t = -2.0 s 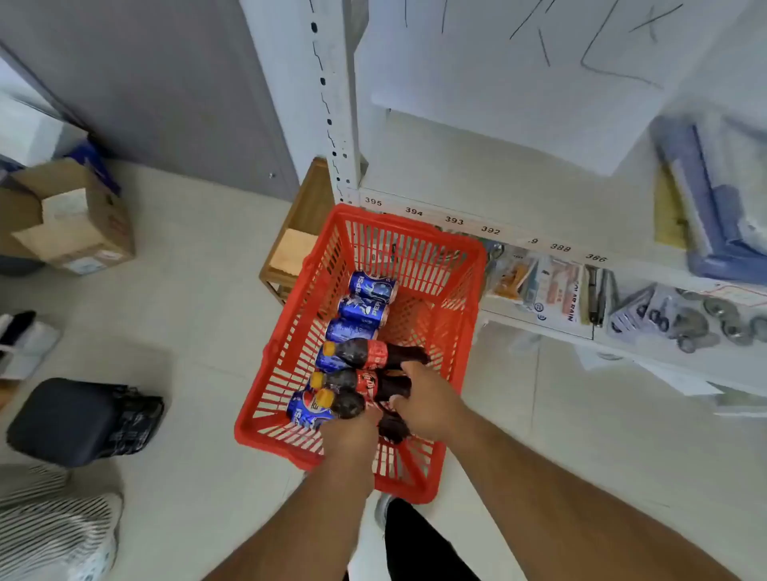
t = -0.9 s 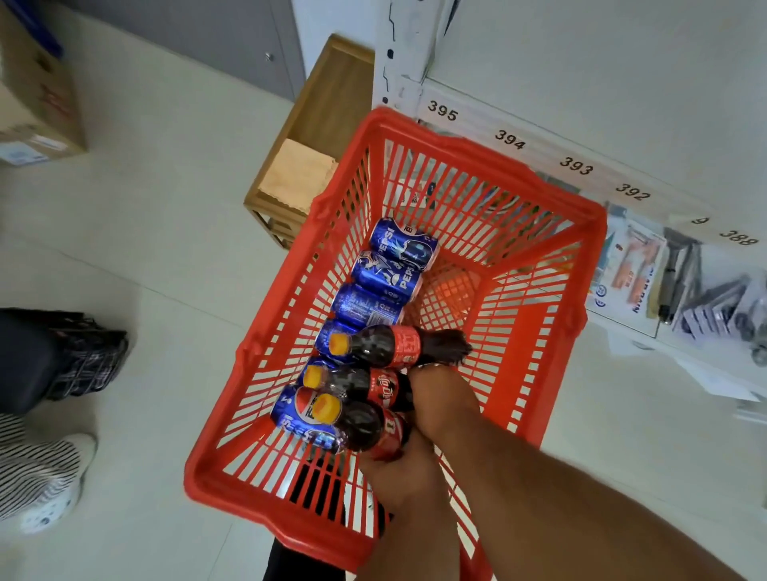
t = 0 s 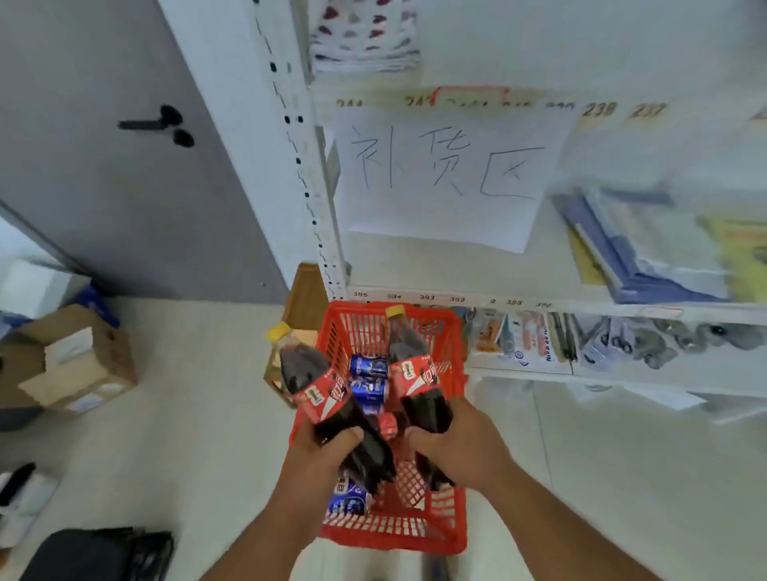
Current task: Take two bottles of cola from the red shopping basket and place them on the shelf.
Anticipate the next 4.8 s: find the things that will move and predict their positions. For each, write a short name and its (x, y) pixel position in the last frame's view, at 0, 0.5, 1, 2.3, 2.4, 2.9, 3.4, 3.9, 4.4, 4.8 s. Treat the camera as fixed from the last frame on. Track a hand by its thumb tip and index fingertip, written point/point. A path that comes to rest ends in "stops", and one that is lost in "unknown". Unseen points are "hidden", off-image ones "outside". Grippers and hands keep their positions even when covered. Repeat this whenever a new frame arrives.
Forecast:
cola bottle with yellow cap: (331, 405) (465, 445) outside hidden hidden hidden hidden hidden hidden hidden
cola bottle with yellow cap: (418, 388) (587, 481) outside hidden hidden hidden hidden hidden hidden hidden
left hand: (358, 433)/(345, 403) (513, 472)/(482, 422) outside unknown
right hand: (403, 432)/(424, 413) (522, 498)/(546, 503) outside unknown

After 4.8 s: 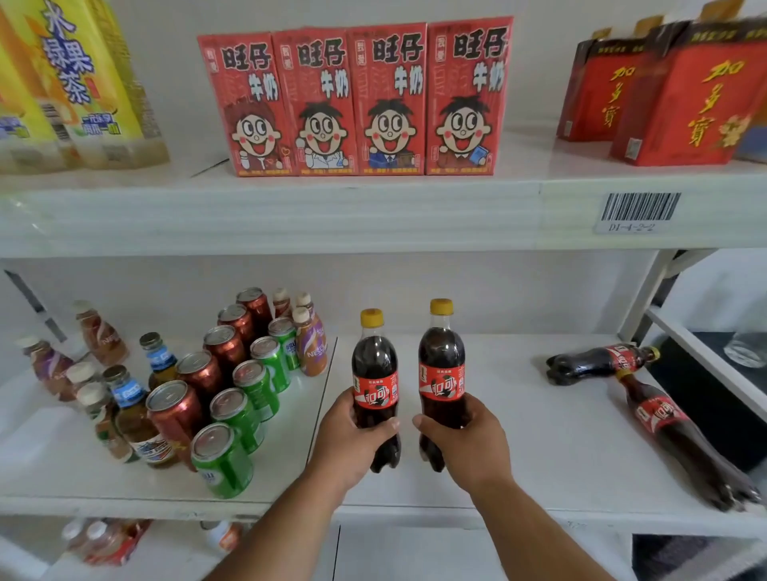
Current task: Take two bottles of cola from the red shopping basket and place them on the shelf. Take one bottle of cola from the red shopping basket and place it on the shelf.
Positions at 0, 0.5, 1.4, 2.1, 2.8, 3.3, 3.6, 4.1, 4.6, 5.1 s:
cola bottle with yellow cap: (376, 391) (380, 361) (380, 356) (380, 355) (383, 328) (385, 329) (385, 329) (385, 329) (385, 329) hidden
cola bottle with yellow cap: (441, 383) (432, 363) (426, 359) (426, 357) (420, 331) (418, 330) (418, 330) (418, 330) (418, 330) hidden
left hand: (397, 421)/(383, 395) (399, 388)/(382, 362) (396, 384)/(380, 358) (397, 400)/(381, 381) (396, 371)/(383, 354) (392, 379)/(367, 359) (373, 405)/(351, 378) (336, 478)/(305, 437) outside unknown
right hand: (418, 417)/(434, 408) (413, 392)/(428, 389) (406, 385)/(424, 375) (418, 401)/(427, 386) (413, 370)/(421, 358) (417, 375)/(434, 363) (407, 398)/(429, 377) (358, 469)/(363, 413) outside unknown

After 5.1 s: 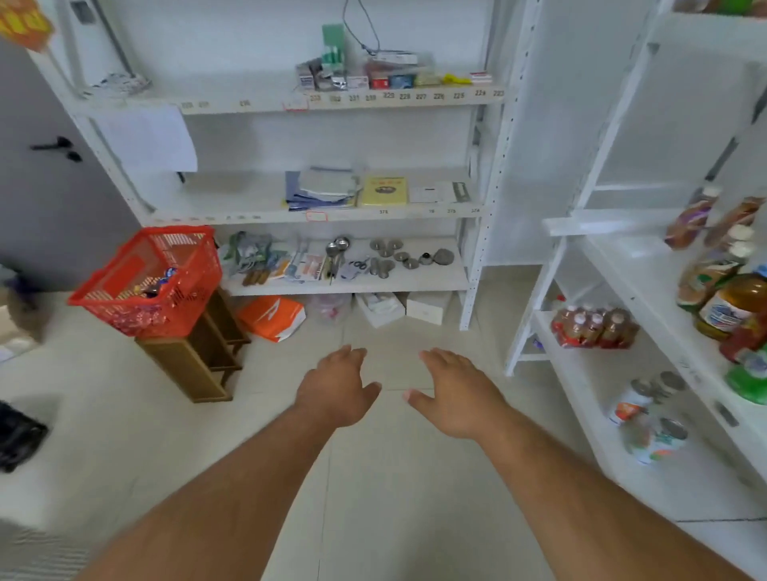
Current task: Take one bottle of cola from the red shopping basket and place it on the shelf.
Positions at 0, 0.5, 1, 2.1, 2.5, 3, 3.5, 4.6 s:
cola bottle with yellow cap: hidden (161, 287) (161, 287) (161, 287) (161, 287) (161, 287) (168, 295) (150, 180)
left hand: (380, 381)/(360, 344) (242, 340)/(224, 321) (211, 281)/(199, 269) (123, 252)/(119, 252) (121, 257)/(119, 259) (134, 278)/(136, 281) (146, 291)/(152, 293) (138, 203)/(151, 194)
right hand: (406, 386)/(424, 345) (256, 343)/(276, 311) (230, 277)/(245, 263) (137, 245)/(149, 239) (135, 255)/(147, 248) (154, 277)/(162, 270) (176, 299)/(176, 289) (131, 183)/(143, 179)

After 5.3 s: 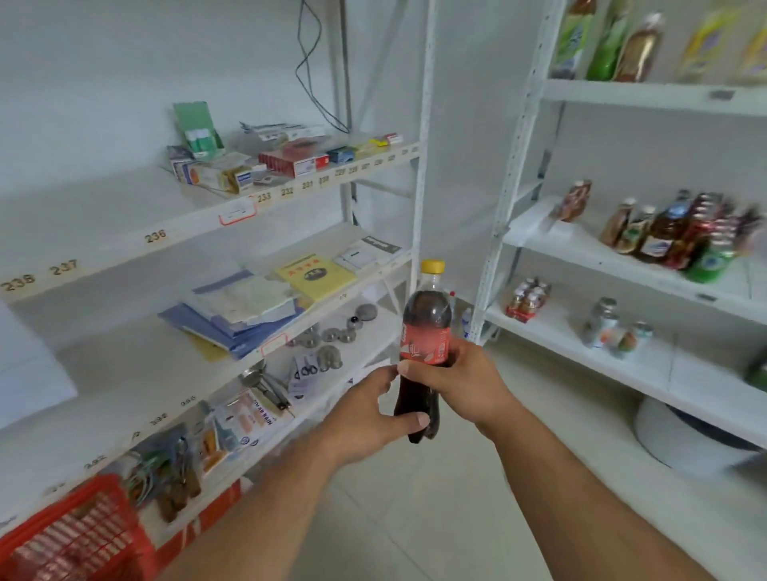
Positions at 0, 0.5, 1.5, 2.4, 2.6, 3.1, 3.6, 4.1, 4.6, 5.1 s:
cola bottle with yellow cap: (424, 350) (699, 349) outside outside outside outside outside outside outside outside
left hand: (427, 416)/(405, 367) (692, 413)/(653, 364) outside outside outside outside outside outside outside outside
right hand: (404, 368)/(409, 356) (673, 357)/(681, 344) outside outside outside outside outside outside outside outside

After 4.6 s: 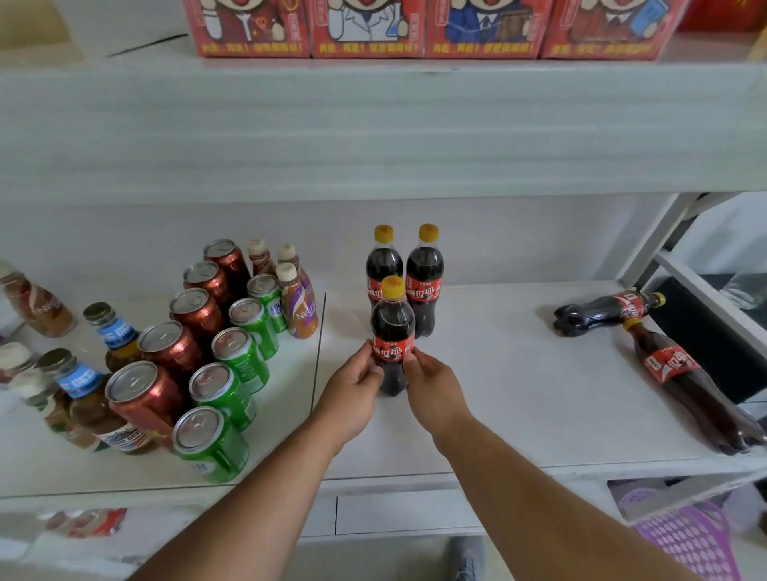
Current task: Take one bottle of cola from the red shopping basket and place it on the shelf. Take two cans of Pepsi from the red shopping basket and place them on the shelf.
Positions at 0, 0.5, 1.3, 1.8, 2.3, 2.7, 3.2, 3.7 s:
cola bottle with yellow cap: (393, 339) (387, 312) (388, 312) (388, 312) hidden hidden hidden hidden
left hand: (381, 366)/(388, 332) (377, 342)/(390, 307) (373, 361)/(356, 331) (296, 544)/(257, 497) outside unknown
right hand: (413, 355)/(392, 360) (407, 329)/(390, 319) (407, 350)/(400, 354) (330, 515)/(315, 448) outside unknown

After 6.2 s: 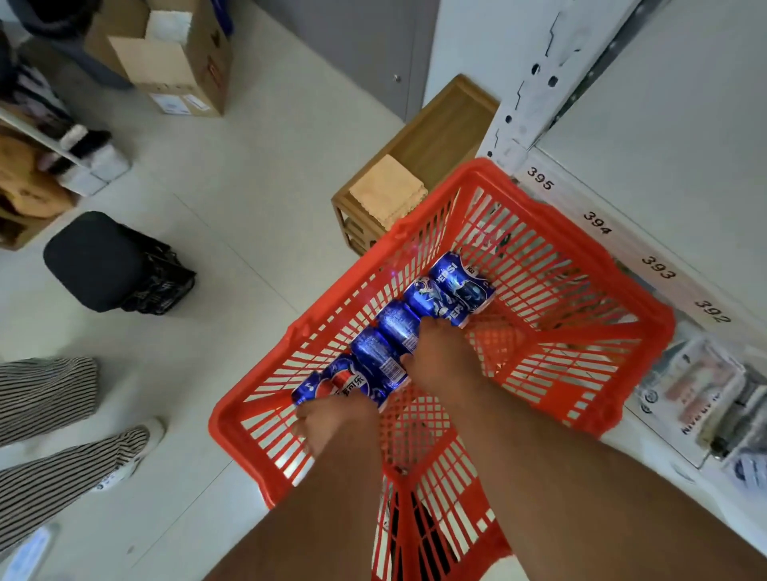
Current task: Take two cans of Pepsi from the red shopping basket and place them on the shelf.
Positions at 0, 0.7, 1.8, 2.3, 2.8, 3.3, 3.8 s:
blue Pepsi can: (406, 327) (412, 344) outside hidden hidden hidden hidden
left hand: (352, 399)/(314, 417) (365, 400)/(311, 405) outside unknown

